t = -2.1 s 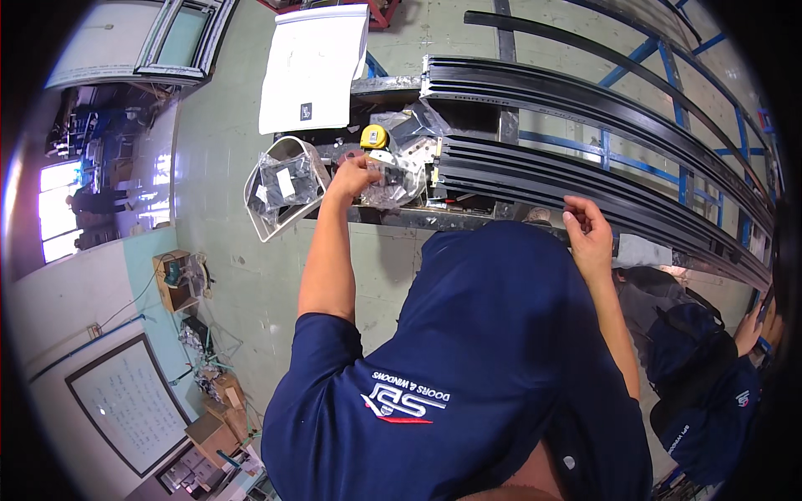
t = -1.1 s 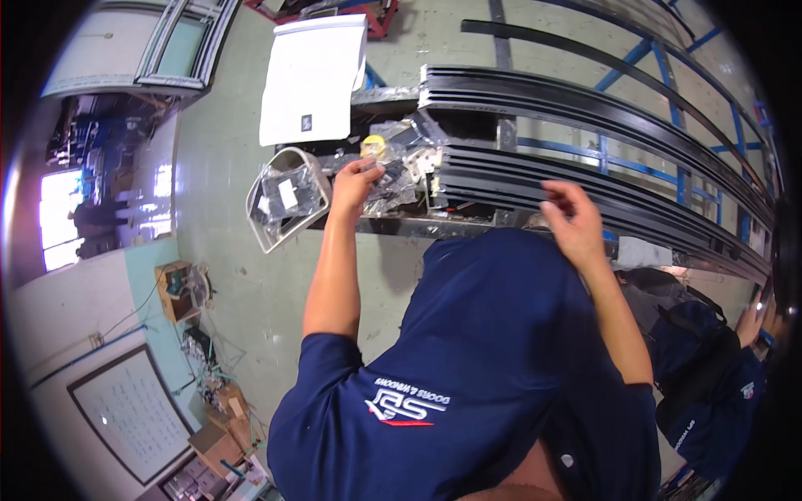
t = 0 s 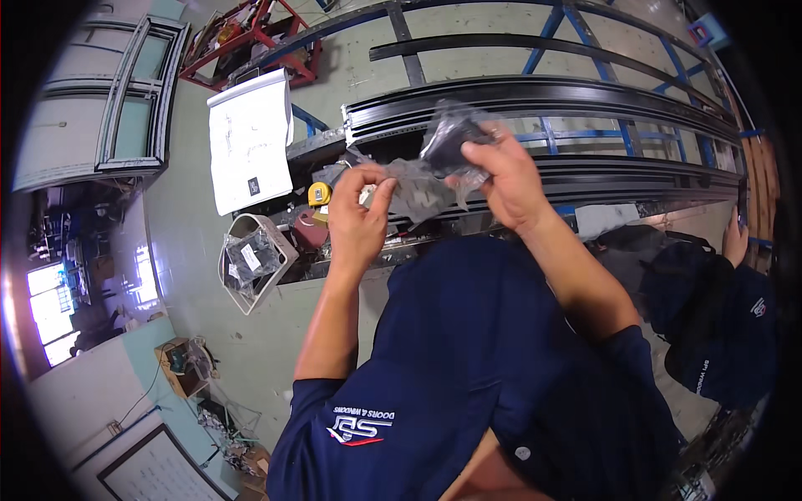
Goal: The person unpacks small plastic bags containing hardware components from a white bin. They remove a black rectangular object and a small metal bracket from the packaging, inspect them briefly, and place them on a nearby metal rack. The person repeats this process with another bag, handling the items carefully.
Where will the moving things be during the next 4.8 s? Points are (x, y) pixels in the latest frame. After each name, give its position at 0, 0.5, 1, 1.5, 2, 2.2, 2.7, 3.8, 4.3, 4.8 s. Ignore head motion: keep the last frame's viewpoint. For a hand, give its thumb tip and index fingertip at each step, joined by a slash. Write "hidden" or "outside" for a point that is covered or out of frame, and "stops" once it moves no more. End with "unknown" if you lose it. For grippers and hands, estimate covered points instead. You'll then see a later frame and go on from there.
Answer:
clear hardware bag with white label: (416, 190) (408, 183) (405, 194) (414, 200) (407, 169) (414, 173) (417, 176) (438, 180) stops
small bag with black rectangular part: (454, 143) (499, 114) (465, 132) (458, 130) (454, 239) (439, 221) (436, 226) (435, 248) (448, 242) (461, 237)
left hand: (394, 184)/(384, 179) (389, 184)/(384, 167) (393, 190)/(386, 185) (402, 198)/(395, 180) (388, 191)/(383, 180) (392, 192)/(391, 181) (404, 200)/(404, 185) (406, 186)/(405, 176) (419, 207)/(438, 188) (427, 190)/(442, 164)
right hand: (466, 145)/(465, 126) (523, 111)/(513, 86) (483, 129)/(481, 110) (468, 134)/(473, 104) (472, 237)/(443, 224) (469, 217)/(435, 205) (469, 225)/(440, 212) (477, 235)/(453, 227) (473, 235)/(451, 231) (485, 237)/(461, 228)

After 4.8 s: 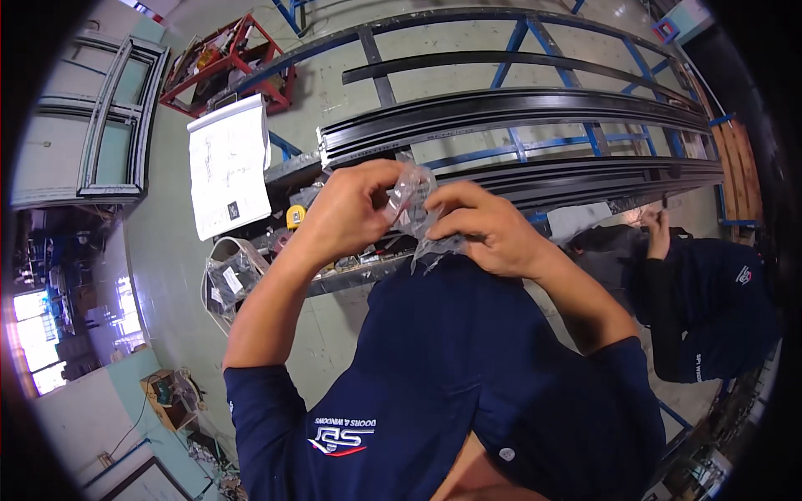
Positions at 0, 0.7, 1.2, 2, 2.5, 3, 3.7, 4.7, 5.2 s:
clear hardware bag with white label: (411, 198) (431, 171) (442, 171) (418, 157) (433, 166) (446, 178) (454, 172) (426, 182) (421, 220)
small bag with black rectangular part: (439, 247) (477, 177) (469, 181) (452, 169) (448, 188) hidden hidden hidden hidden
left hand: (403, 204)/(416, 177) (434, 184)/(430, 148) (447, 198)/(442, 156) (458, 196)/(442, 149) (456, 204)/(442, 157) (468, 223)/(463, 172) (438, 210)/(435, 185) (409, 213)/(405, 185) (407, 231)/(403, 206)
right hand: (463, 245)/(438, 237) (470, 188)/(497, 176) (455, 190)/(480, 173) (450, 179)/(470, 169) (450, 190)/(464, 188) (460, 183)/(458, 176) (477, 158)/(479, 156) (465, 189)/(463, 182) (448, 236)/(453, 225)

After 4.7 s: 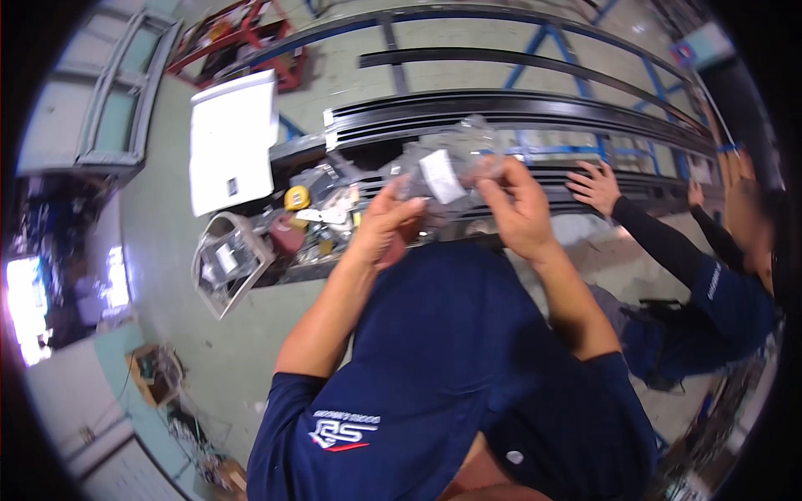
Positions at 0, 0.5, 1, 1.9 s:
clear hardware bag with white label: (441, 173) (431, 210) (336, 218) (322, 216)
left hand: (420, 202)/(418, 173) (415, 220)/(412, 194) (322, 226)/(322, 209) (304, 216)/(296, 194)
right hand: (481, 184)/(480, 177) (458, 230)/(464, 219) (462, 234)/(460, 214) (501, 265)/(505, 252)

